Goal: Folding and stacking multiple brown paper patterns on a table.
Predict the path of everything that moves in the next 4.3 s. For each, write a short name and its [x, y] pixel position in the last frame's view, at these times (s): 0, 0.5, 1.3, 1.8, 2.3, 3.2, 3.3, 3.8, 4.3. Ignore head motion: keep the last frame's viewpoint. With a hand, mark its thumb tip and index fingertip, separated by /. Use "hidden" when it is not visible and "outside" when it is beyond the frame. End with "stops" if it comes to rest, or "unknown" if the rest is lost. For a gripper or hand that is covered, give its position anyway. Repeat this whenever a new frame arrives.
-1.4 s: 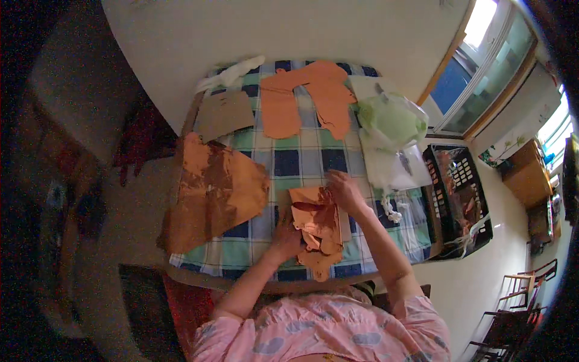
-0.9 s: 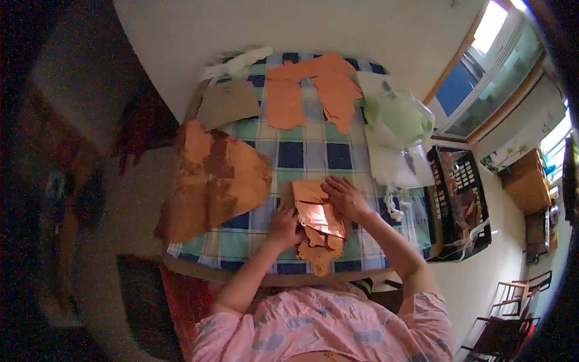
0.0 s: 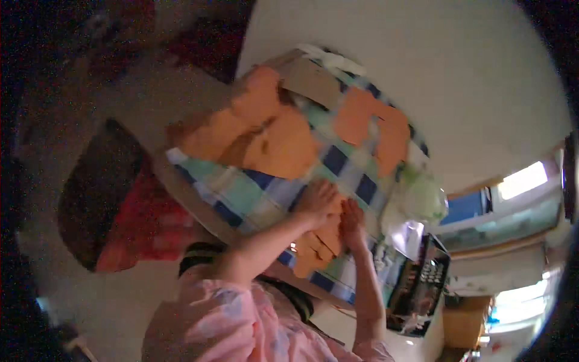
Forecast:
shiny copper-brown paper pattern: [322, 235] [319, 233] [333, 214] [325, 209] [330, 196] [333, 193] [327, 192] [331, 190] [324, 229]
square cardboard sheet: [348, 241] [348, 241] [353, 211] [323, 281] [326, 237] [320, 235] [317, 235] [314, 236] [304, 250]
left hand: [332, 215]/[334, 189] [328, 215]/[331, 191] [339, 198]/[338, 174] [327, 195]/[330, 174] [322, 191]/[324, 174] [323, 179]/[316, 182] [316, 185]/[310, 183] [318, 189]/[315, 186] [301, 220]/[309, 217]
right hand: [341, 219]/[343, 203] [330, 277]/[326, 264] [354, 215]/[357, 218] [356, 281]/[356, 283] [322, 239]/[330, 225] [320, 239]/[328, 225] [318, 239]/[326, 224] [317, 242]/[324, 226] [315, 242]/[322, 230]

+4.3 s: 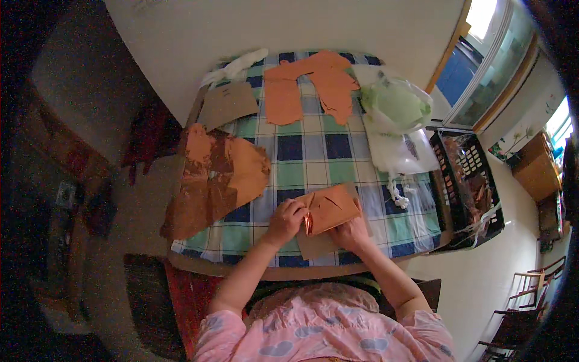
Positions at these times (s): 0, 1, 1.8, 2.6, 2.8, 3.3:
square cardboard sheet: [324, 238] [327, 236] [327, 236] [379, 214] [413, 173] [321, 177]
left hand: [303, 216]/[306, 209] [292, 195]/[288, 193] [320, 214]/[310, 191] [317, 215]/[306, 192] stops
right hand: [330, 223]/[328, 209] [323, 206]/[316, 191] [332, 203]/[336, 183] [416, 210]/[416, 207] [442, 193]/[442, 192] [356, 173]/[356, 173]

